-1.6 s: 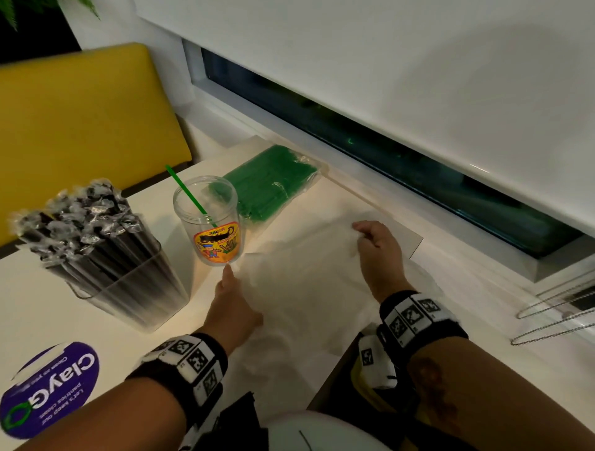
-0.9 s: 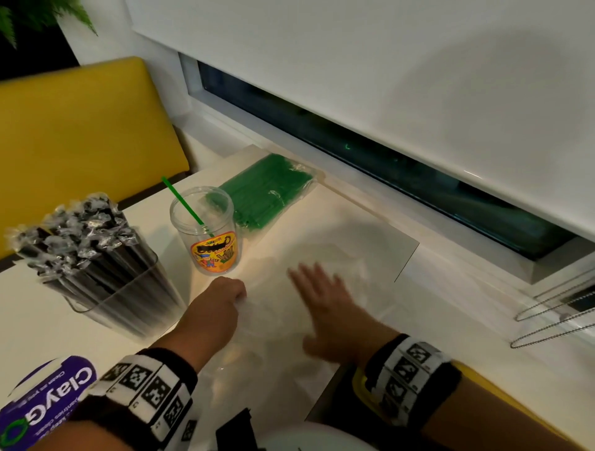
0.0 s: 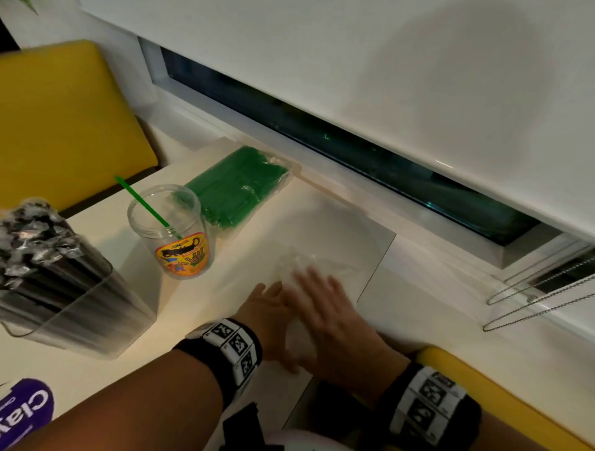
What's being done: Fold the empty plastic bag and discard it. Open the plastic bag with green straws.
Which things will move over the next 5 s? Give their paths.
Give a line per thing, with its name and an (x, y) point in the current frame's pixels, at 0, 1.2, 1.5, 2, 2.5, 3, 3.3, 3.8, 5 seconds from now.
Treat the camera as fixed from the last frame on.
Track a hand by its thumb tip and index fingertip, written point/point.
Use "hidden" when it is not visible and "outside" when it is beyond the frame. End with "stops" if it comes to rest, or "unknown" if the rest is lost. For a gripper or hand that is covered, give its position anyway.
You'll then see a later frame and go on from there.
empty translucent plastic bag: (311, 288) (341, 226) (349, 207) (345, 205) (350, 214) stops
clear plastic bag of green straws: (234, 189) (234, 189) (234, 180) (255, 204) (267, 250) (251, 285) (236, 329) (209, 345) (218, 372)
left hand: (299, 370)/(303, 299) (280, 232)/(259, 200) (250, 220)/(228, 184) (276, 240)/(263, 213) (306, 278)/(284, 269) (279, 302)/(256, 316) (240, 366)/(220, 373) (260, 383)/(239, 324) (235, 295)/(236, 301)
right hand: (297, 350)/(293, 284) (328, 241)/(337, 213) (316, 235)/(336, 190) (329, 256)/(344, 211) (329, 262)/(341, 242) (294, 291)/(297, 276) (258, 317)/(273, 303) (254, 296)/(244, 303) (258, 284)/(260, 284)

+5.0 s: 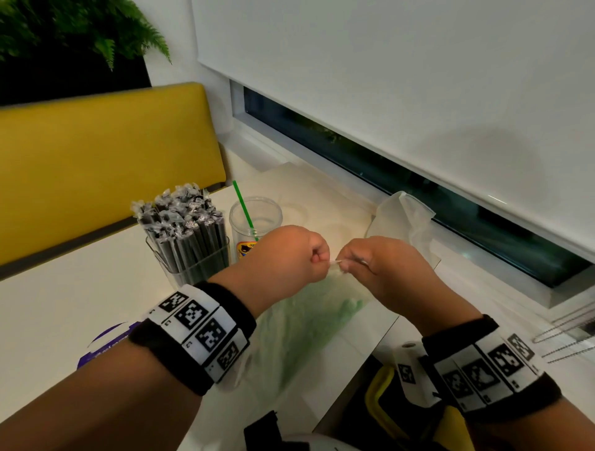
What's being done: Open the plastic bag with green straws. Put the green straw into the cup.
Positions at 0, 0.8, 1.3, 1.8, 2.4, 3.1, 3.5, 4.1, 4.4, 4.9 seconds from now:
clear plastic bag of green straws: (302, 325) (313, 332) (310, 330) (307, 324) (314, 329) (304, 312) (305, 314) (314, 306) (316, 302) (321, 310)
bunch of green straws: hidden hidden hidden hidden hidden hidden hidden hidden (294, 330) (293, 260)
left hand: (325, 266)/(326, 269) (336, 266)/(330, 273) (307, 259)/(308, 268) (302, 316)/(295, 308) (339, 279)/(338, 280) (304, 318)/(293, 298) (275, 359)/(297, 292) (271, 355)/(288, 297) (267, 352)/(296, 300) (282, 334)/(290, 308)
right hand: (341, 262)/(340, 264) (344, 269)/(343, 261) (356, 328)/(351, 331) (329, 369)/(318, 330) (330, 322)/(329, 271) (307, 317)/(304, 312) (312, 325)/(305, 298) (302, 328)/(291, 315) (309, 329)/(297, 318) (285, 280)/(276, 258)

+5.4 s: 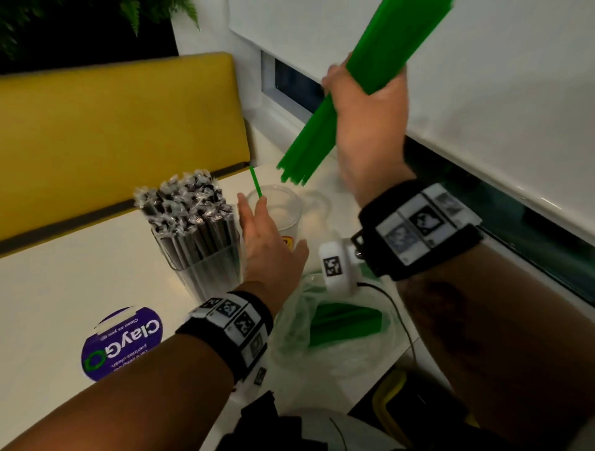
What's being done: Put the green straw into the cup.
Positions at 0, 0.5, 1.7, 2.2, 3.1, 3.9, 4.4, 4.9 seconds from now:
clear plastic bag of green straws: (337, 324) (337, 324) (336, 307) (333, 305) (326, 306) (326, 306) (326, 306) (331, 297)
bunch of green straws: (358, 86) (281, 205) (272, 216) (272, 216) (272, 216) hidden hidden hidden
bunch of green straws: hidden hidden hidden (311, 322) (320, 118) (266, 205) (259, 190) hidden
left hand: (301, 239)/(263, 200) (300, 235)/(259, 205) (296, 314)/(315, 305) (292, 329)/(303, 312) (305, 222)/(229, 203) unknown
right hand: (329, 74)/(348, 64) (276, 214)/(312, 175) (317, 328)/(306, 313) (326, 319)/(313, 309) (292, 115)/(299, 109) (243, 189)/(233, 155) (255, 210)/(245, 171) (320, 318)/(313, 313)

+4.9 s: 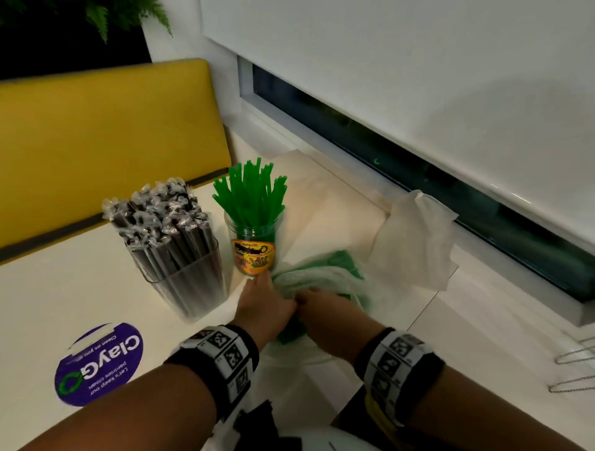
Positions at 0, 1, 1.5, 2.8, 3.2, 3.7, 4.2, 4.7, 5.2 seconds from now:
clear plastic bag of green straws: (316, 299) (311, 314) (321, 308) (321, 308) (326, 286) (326, 294) (319, 300) (311, 304) (311, 304)
bunch of green straws: hidden (298, 268) (359, 105) (255, 201) hidden hidden hidden hidden hidden
bunch of green straws: hidden hidden hidden hidden hidden (289, 310) (334, 206) (262, 126) (286, 119)
left hand: (302, 302)/(286, 280) (266, 298)/(274, 274) (291, 227)/(215, 205) (290, 214)/(211, 207) (297, 295)/(277, 273) (267, 290)/(276, 278) (281, 281)/(259, 254) (283, 208)/(208, 185) (276, 213)/(211, 189)
right hand: (306, 322)/(299, 317) (290, 294)/(286, 278) (334, 92)/(349, 78) (246, 162)/(240, 141) (302, 323)/(294, 314) (297, 308)/(287, 297) (317, 181)/(322, 183) (237, 103)/(249, 91) (265, 97)/(277, 97)

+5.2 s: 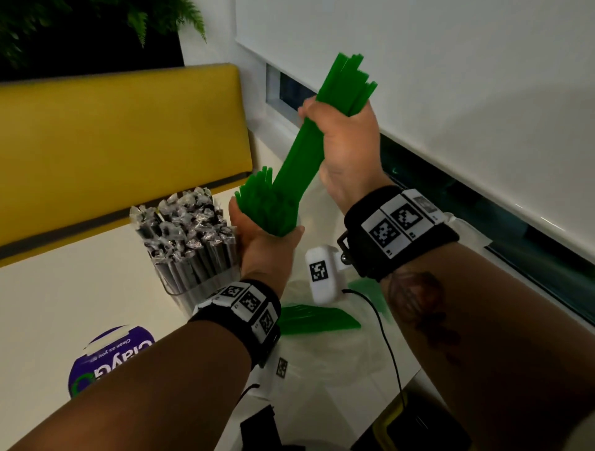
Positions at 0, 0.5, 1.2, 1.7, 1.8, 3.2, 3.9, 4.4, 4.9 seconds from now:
clear plastic bag of green straws: (331, 325) (331, 325) (331, 325) (331, 325) (331, 325) (342, 316) (337, 324) (324, 322) (340, 339)
bunch of green straws: (319, 135) (312, 147) (301, 164) (288, 182) (294, 175) hidden hidden hidden hidden
bunch of green straws: hidden hidden hidden hidden hidden (350, 302) (343, 310) (340, 329) (419, 155)
left hand: (299, 228)/(236, 199) (303, 226)/(240, 195) (307, 231)/(253, 196) (307, 229)/(249, 194) (307, 230)/(247, 197) (297, 321)/(296, 293) (308, 304)/(298, 310) (272, 299)/(279, 288) (335, 275)/(255, 226)
right hand: (301, 113)/(311, 112) (293, 126)/(298, 130) (272, 147)/(274, 159) (258, 187)/(261, 188) (265, 194)/(277, 173) (305, 336)/(293, 299) (300, 328)/(300, 322) (321, 329)/(323, 321) (424, 104)/(433, 110)

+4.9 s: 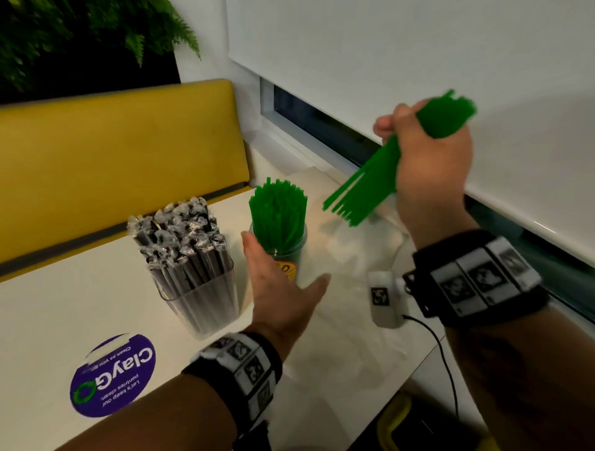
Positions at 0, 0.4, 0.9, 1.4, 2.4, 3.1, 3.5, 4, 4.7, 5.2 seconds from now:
bunch of green straws: (398, 158) (301, 147) (308, 152) (303, 161) (296, 161) (323, 142) (306, 219) (301, 184) (301, 162) (301, 163)
few loose green straws: hidden hidden hidden hidden hidden hidden (330, 188) (372, 156) (348, 160) (392, 121)
left hand: (327, 276)/(249, 232) (306, 227)/(235, 193) (301, 228)/(239, 194) (303, 233)/(244, 197) (305, 231)/(247, 195) (356, 137)/(302, 69) (307, 122)/(310, 79) (312, 128)/(312, 77) (316, 134)/(293, 63) (324, 137)/(311, 103)
right hand: (399, 112)/(407, 116) (285, 103)/(288, 110) (304, 103)/(304, 113) (275, 186)/(277, 180) (267, 184)/(275, 176) (312, 170)/(302, 172) (308, 185)/(298, 190) (381, 113)/(358, 134) (347, 122)/(328, 135) (403, 77)/(375, 90)

